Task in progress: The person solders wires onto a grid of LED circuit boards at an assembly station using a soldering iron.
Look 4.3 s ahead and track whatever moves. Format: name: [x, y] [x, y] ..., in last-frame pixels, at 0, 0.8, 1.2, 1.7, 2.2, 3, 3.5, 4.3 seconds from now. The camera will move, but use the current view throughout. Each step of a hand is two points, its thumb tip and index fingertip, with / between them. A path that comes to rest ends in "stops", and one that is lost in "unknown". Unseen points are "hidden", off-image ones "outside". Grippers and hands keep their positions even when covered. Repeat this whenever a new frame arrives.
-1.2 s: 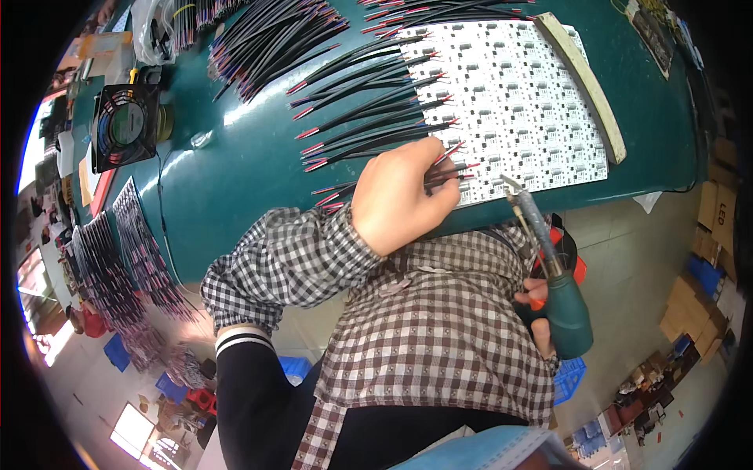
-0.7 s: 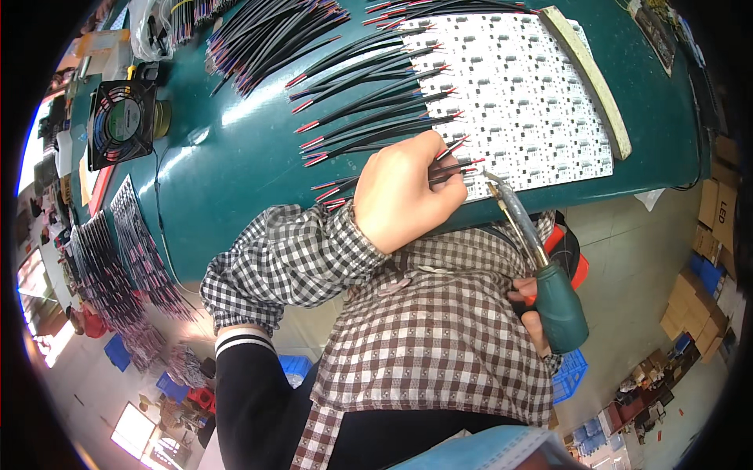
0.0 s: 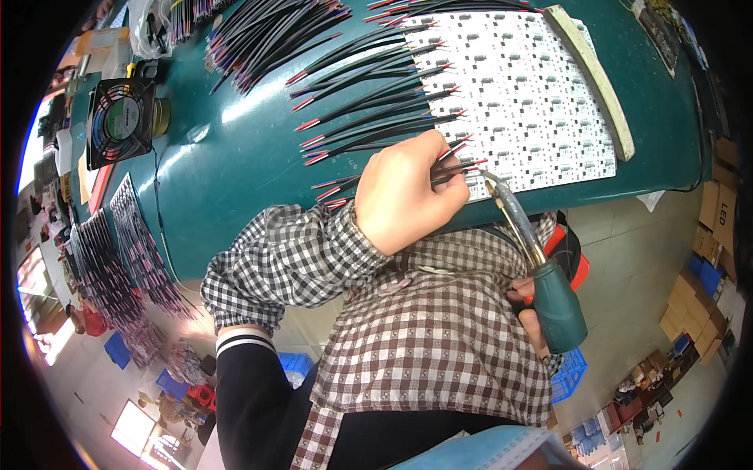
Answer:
right hand: [512, 314]/[533, 269] [514, 331]/[533, 283] [508, 320]/[534, 268] [507, 312]/[528, 271] [512, 320]/[541, 265] [510, 318]/[536, 265] [504, 314]/[521, 274] [523, 325]/[538, 275]

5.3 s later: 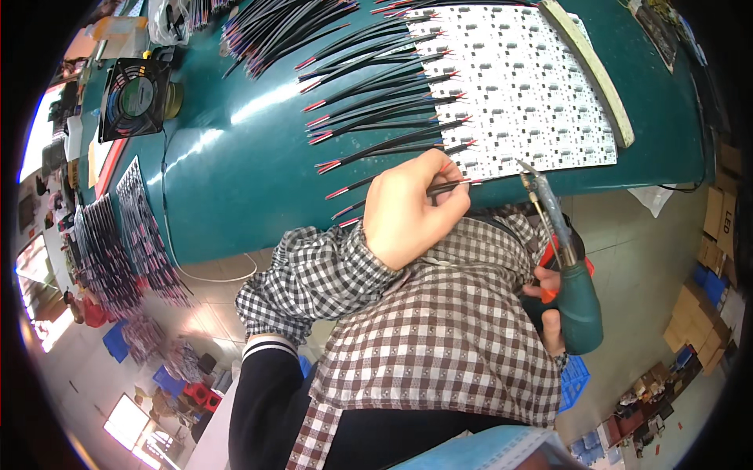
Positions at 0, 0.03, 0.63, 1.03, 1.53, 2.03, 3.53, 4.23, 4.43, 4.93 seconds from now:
green-handled soldering iron: [573, 277] [570, 278] [555, 278] stops
right hand: [541, 318]/[550, 274] [537, 319]/[547, 276] [517, 318]/[532, 283] [524, 316]/[527, 288] [510, 314]/[533, 277] [521, 317]/[543, 271] [518, 320]/[538, 272] [517, 325]/[536, 280] [517, 323]/[531, 284] [516, 320]/[530, 286]

